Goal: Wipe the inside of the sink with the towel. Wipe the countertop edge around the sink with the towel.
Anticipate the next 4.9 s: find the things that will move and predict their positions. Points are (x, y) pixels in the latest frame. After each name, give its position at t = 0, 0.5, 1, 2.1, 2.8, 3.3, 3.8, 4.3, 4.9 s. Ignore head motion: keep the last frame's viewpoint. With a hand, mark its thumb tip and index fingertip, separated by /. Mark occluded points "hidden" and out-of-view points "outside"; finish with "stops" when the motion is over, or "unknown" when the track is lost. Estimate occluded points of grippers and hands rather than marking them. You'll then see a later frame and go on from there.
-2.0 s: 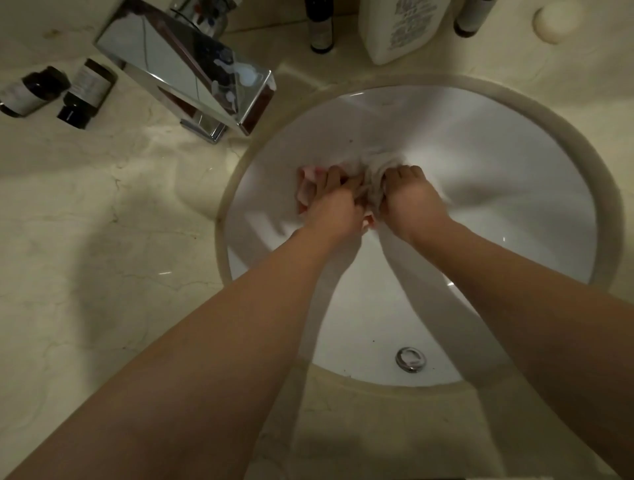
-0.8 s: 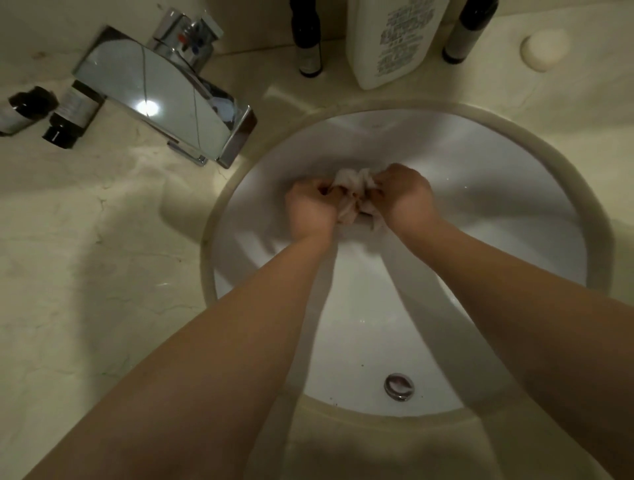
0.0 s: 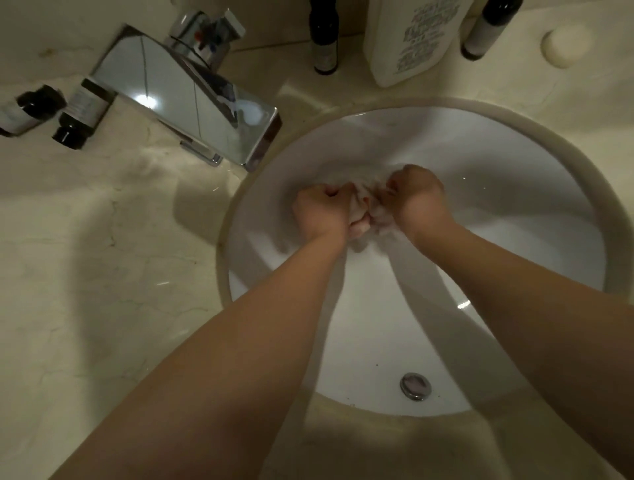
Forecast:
pink and white towel: (365, 206) (371, 187) (387, 240) (356, 317) (327, 385) (386, 421) (341, 474) hidden hidden
left hand: (350, 188)/(350, 202) (363, 161)/(355, 172) (370, 225)/(362, 234) (334, 328)/(329, 319) (306, 372)/(303, 366) (354, 395)/(350, 393) (285, 359)/(264, 342) outside/(355, 441) unknown
right hand: (380, 183)/(393, 195) (382, 165)/(385, 163) (400, 239)/(407, 243) (375, 336)/(377, 340) (361, 409)/(359, 382) (424, 429)/(426, 431) outside unknown

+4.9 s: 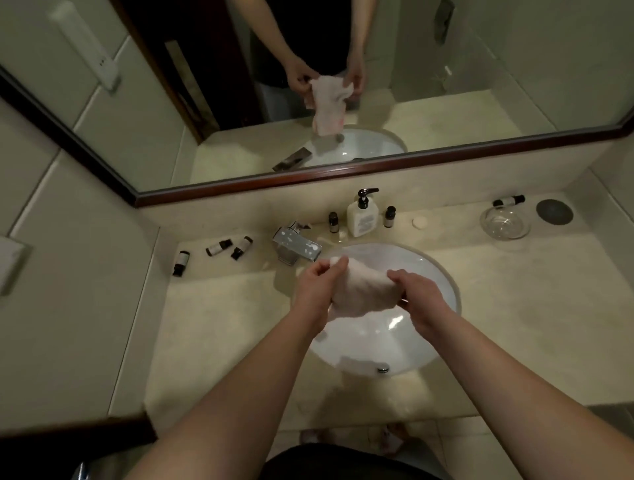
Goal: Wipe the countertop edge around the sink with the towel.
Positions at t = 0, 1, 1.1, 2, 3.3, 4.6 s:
pink and white towel: (362, 289) (429, 333) (437, 355) (443, 342) (450, 323) (426, 254)
left hand: (349, 261)/(347, 268) (414, 360)/(415, 353) (422, 376)/(425, 371) (436, 356)/(442, 348) (452, 342)/(445, 325) (451, 255)/(436, 263)
right hand: (387, 272)/(386, 280) (463, 345)/(451, 330) (474, 368)/(461, 357) (456, 358)/(453, 357) (466, 341)/(469, 339) (442, 258)/(446, 254)

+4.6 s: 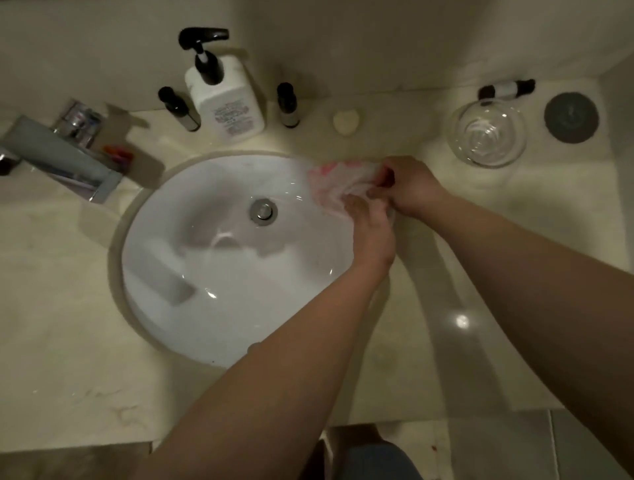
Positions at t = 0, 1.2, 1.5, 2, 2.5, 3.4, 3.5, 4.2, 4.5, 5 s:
pink and white towel: (347, 184) (325, 175) (304, 167) (307, 157) (293, 148) (200, 149) (196, 152) (190, 156) (154, 200) (108, 247)
white pump bottle: (225, 96) (225, 96) (225, 96) (225, 96) (225, 96) (159, 90) (148, 92) stops
small dark bottle with label: (179, 109) (179, 109) (179, 109) (179, 109) (179, 109) (139, 111) (129, 113) stops
left hand: (382, 192)/(364, 196) (364, 187)/(342, 170) (296, 173)/(311, 171) (291, 154)/(291, 155) (279, 155)/(276, 148) (187, 163)/(188, 155) (180, 165)/(184, 158) (175, 170)/(181, 164) (136, 203)/(138, 199) (94, 241)/(96, 233)
right hand: (369, 193)/(378, 186) (356, 181)/(363, 180) (326, 166)/(336, 166) (321, 170)/(333, 158) (306, 164)/(314, 158) (215, 153)/(219, 147) (211, 154)/(213, 147) (206, 163)/(211, 159) (169, 206)/(172, 199) (111, 242)/(110, 237)

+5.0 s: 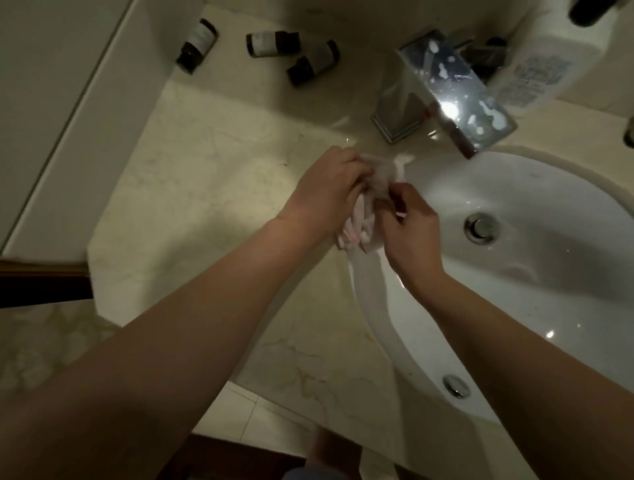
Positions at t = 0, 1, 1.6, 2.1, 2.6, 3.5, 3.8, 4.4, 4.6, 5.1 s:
pink and white towel: (369, 200) (350, 327) (352, 189) (336, 300) (327, 293) (435, 438) (537, 479) (566, 476) (507, 474) (415, 425)
left hand: (358, 187)/(361, 179) (338, 301)/(337, 290) (352, 167)/(353, 163) (336, 280)/(338, 271) (320, 272)/(329, 263) (447, 407)/(446, 390) (524, 447)/(517, 454) (564, 441)/(556, 437) (510, 436)/(511, 431) (422, 390)/(440, 384)
right hand: (383, 197)/(379, 191) (367, 312)/(357, 315) (380, 184)/(377, 186) (362, 295)/(365, 286) (353, 289)/(354, 277) (479, 428)/(473, 419) (569, 459)/(555, 448) (588, 451)/(578, 432) (532, 453)/(526, 437) (445, 463)/(450, 441)

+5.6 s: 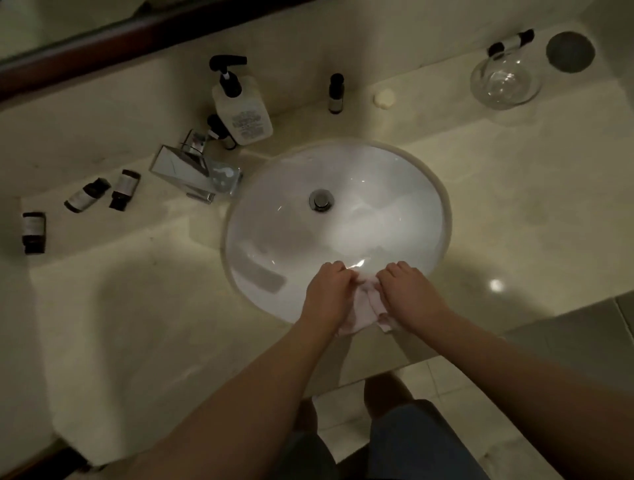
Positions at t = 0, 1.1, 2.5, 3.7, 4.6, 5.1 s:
pink and white towel: (367, 305) (371, 213) (366, 181) (357, 246) (398, 269) (611, 265)
left hand: (353, 278)/(356, 278) (368, 209)/(367, 210) (363, 190)/(364, 181) (366, 273)/(358, 261) (393, 225)/(388, 239) outside
right hand: (380, 295)/(382, 280) (372, 199)/(371, 186) (378, 195)/(376, 189) (372, 247)/(371, 241) (411, 237)/(416, 244) outside

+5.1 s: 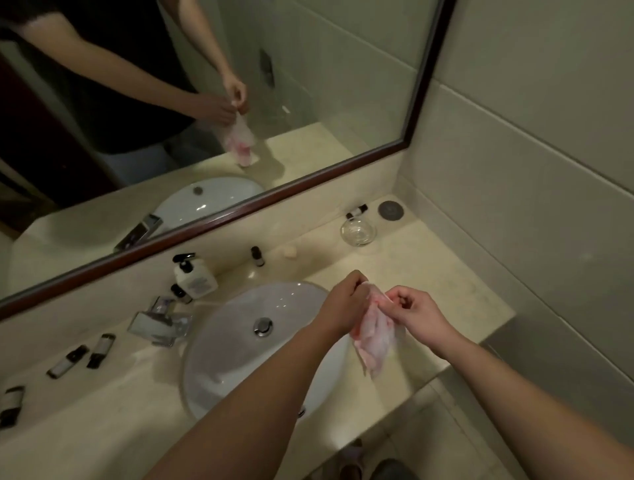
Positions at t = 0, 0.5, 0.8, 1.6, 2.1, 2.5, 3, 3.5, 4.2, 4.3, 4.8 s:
pink and white towel: (374, 329) (412, 330) (420, 311) (441, 228) (403, 307) (403, 309) (405, 301) (406, 303) (407, 304) (406, 305) (410, 287)
left hand: (370, 284)/(368, 293) (437, 274)/(427, 285) (425, 251)/(416, 264) (400, 205)/(400, 214) (357, 320)/(354, 329) (359, 305)/(355, 313) (368, 270)/(363, 276) (377, 277)/(377, 273) (403, 283)/(396, 277) (402, 283)/(396, 278) (402, 263)/(399, 256)
right hand: (378, 301)/(383, 308) (443, 328)/(448, 337) (475, 322)/(476, 335) (511, 238)/(500, 236) (456, 342)/(446, 339) (458, 324)/(453, 324) (456, 288)/(442, 287) (440, 293)/(439, 287) (399, 320)/(401, 328) (398, 323)/(401, 326) (427, 298)/(430, 303)

